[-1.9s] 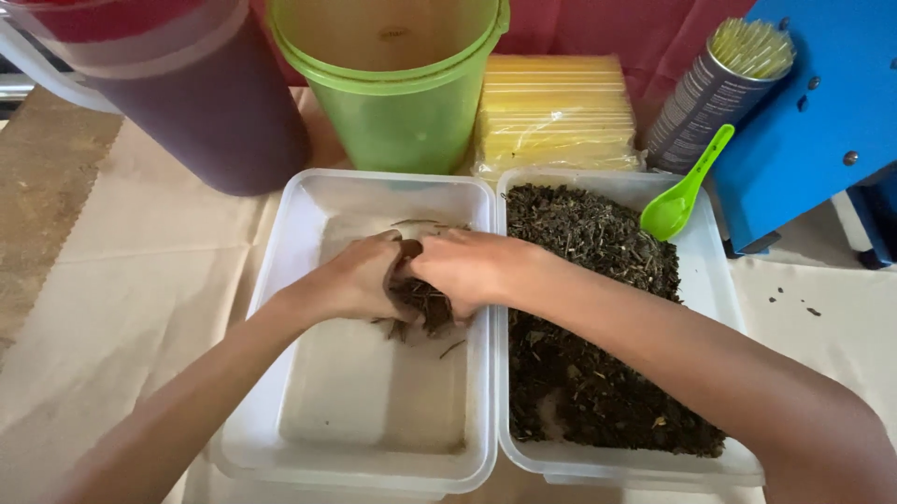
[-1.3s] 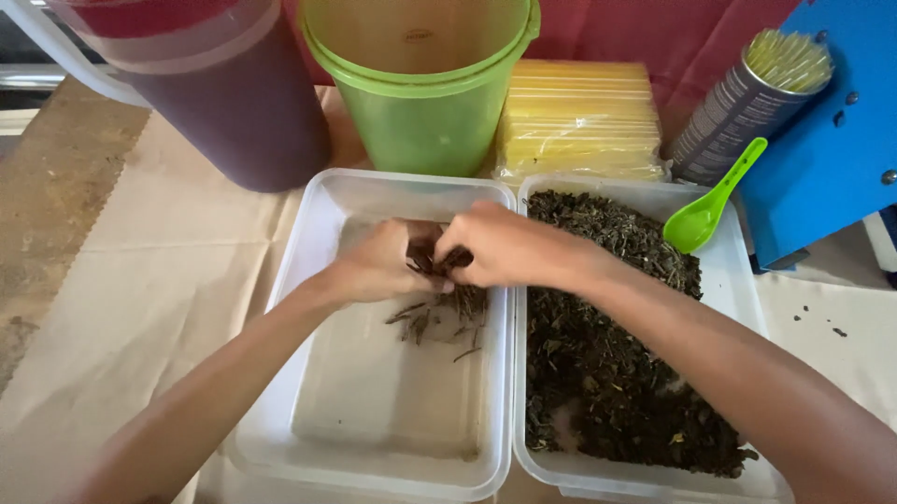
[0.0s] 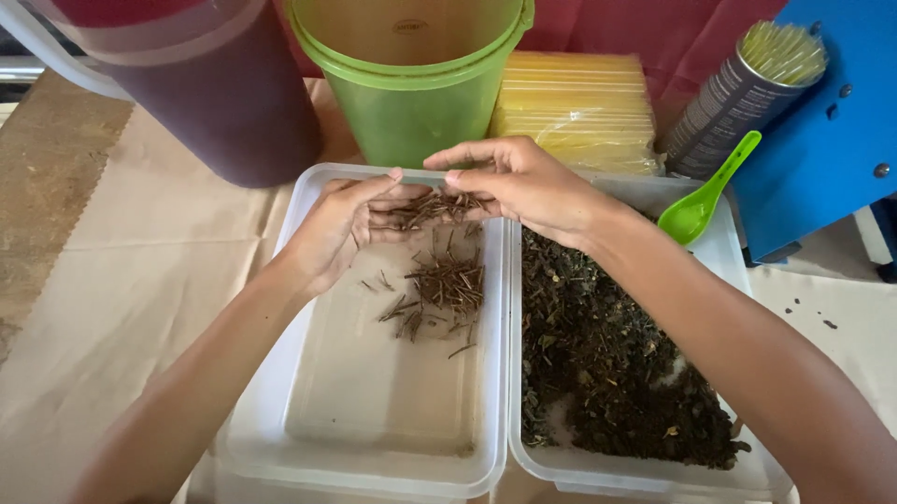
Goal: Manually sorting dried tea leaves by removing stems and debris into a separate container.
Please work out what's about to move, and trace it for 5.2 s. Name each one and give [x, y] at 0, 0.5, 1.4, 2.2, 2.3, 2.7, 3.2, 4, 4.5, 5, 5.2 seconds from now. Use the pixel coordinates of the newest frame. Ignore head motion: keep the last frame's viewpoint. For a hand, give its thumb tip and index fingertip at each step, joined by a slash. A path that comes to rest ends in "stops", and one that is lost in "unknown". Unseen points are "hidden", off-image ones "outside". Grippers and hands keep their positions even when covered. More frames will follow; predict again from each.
green plastic spoon: [705, 197] [705, 197] [705, 197] [705, 197] [705, 197] [705, 197] [705, 197] [697, 211] [696, 175] [701, 234] [698, 292]
bunch of brown tea stems: [443, 241] [440, 255] [432, 278] [434, 273] [436, 270] [451, 273] [459, 270] stops
left hand: [399, 169]/[418, 191] [402, 164]/[428, 183] [415, 282]/[423, 269] [427, 266]/[415, 272] [431, 270]/[414, 279] [425, 253]/[412, 254] [541, 200]/[545, 207] [600, 215]/[609, 216] [591, 206]/[595, 210] [594, 216]/[581, 219] [598, 216]/[579, 224]
right hand: [452, 184]/[426, 169] [457, 173]/[428, 148] [451, 309]/[447, 279] [468, 255]/[449, 250] [461, 260]/[444, 251] [472, 241]/[461, 245] [568, 208]/[549, 211] [700, 179]/[728, 174] [684, 173]/[664, 140] [686, 229]/[660, 211] [678, 305]/[673, 310]

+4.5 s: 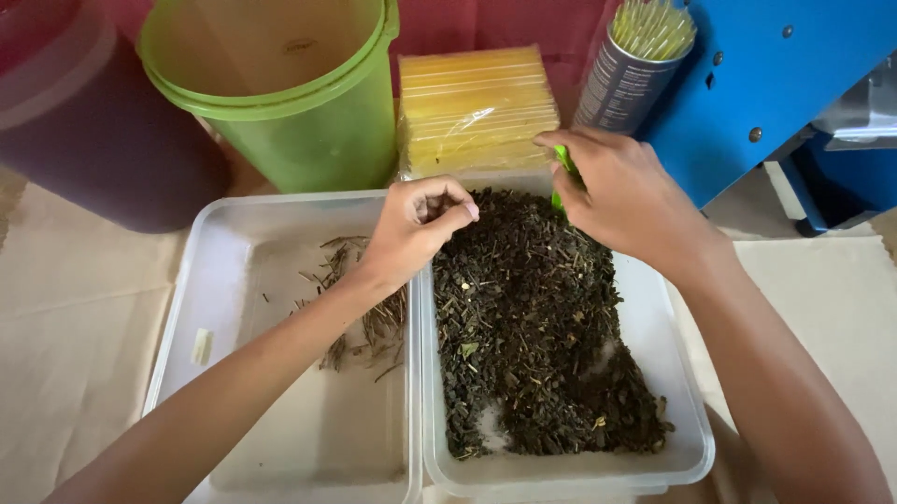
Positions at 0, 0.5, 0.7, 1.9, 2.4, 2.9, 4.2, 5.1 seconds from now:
green plastic spoon: [565, 171] [569, 232] [576, 289] [554, 267] [502, 433] [500, 394] [595, 231] [533, 173]
left hand: [478, 213]/[482, 217] [482, 223]/[468, 229] [484, 222]/[466, 234] [479, 210]/[464, 223] stops
right hand: [557, 169]/[538, 138] [556, 228]/[539, 210] [562, 306]/[563, 309] [561, 288]/[534, 271] [512, 439]/[494, 446] [512, 396]/[570, 392] [602, 239]/[570, 227] [539, 196]/[520, 162]

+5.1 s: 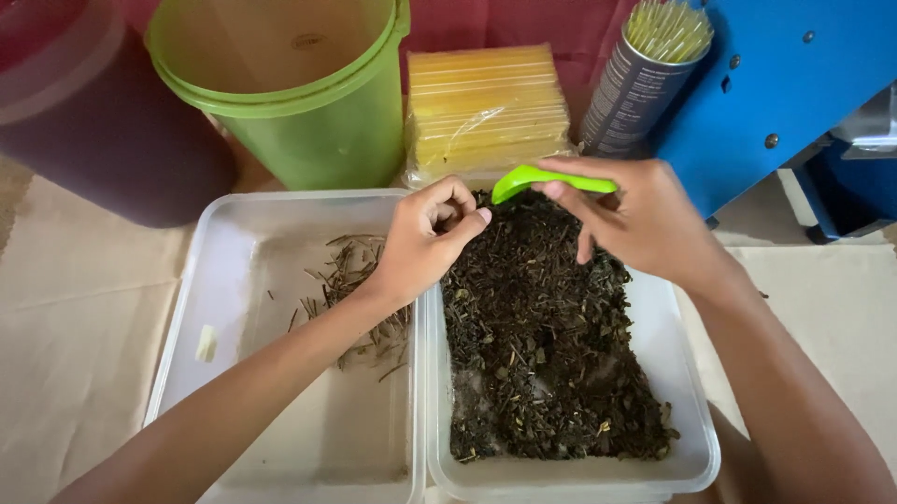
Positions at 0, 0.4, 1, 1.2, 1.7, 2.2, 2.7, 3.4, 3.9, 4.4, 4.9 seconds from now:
green plastic spoon: [544, 176] [540, 199] [504, 223] [487, 241] [540, 234] [519, 235] [495, 264] [650, 229] [578, 243] [581, 214] [613, 176]
left hand: [489, 214]/[473, 227] [490, 215]/[477, 226] [407, 175]/[426, 201] [408, 176]/[425, 204] [425, 177]/[436, 205] [430, 176]/[440, 206] [387, 166]/[447, 205] [458, 184]/[470, 236] stops
right hand: [549, 199]/[530, 164] [552, 217]/[527, 186] [524, 246]/[489, 205] [506, 262]/[472, 229] [564, 245]/[519, 222] [545, 252]/[516, 221] [517, 287]/[480, 251] [645, 200]/[669, 206] [557, 243]/[563, 259] [583, 181]/[589, 200] [614, 168]/[627, 174]

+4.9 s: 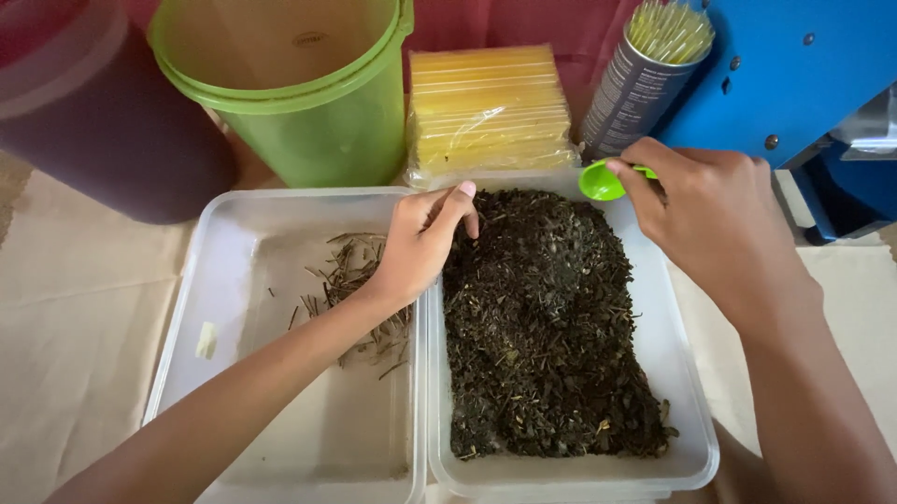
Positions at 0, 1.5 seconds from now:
green plastic spoon: [617, 176] [586, 193]
right hand: [618, 168]/[631, 174] [577, 187]/[578, 207]

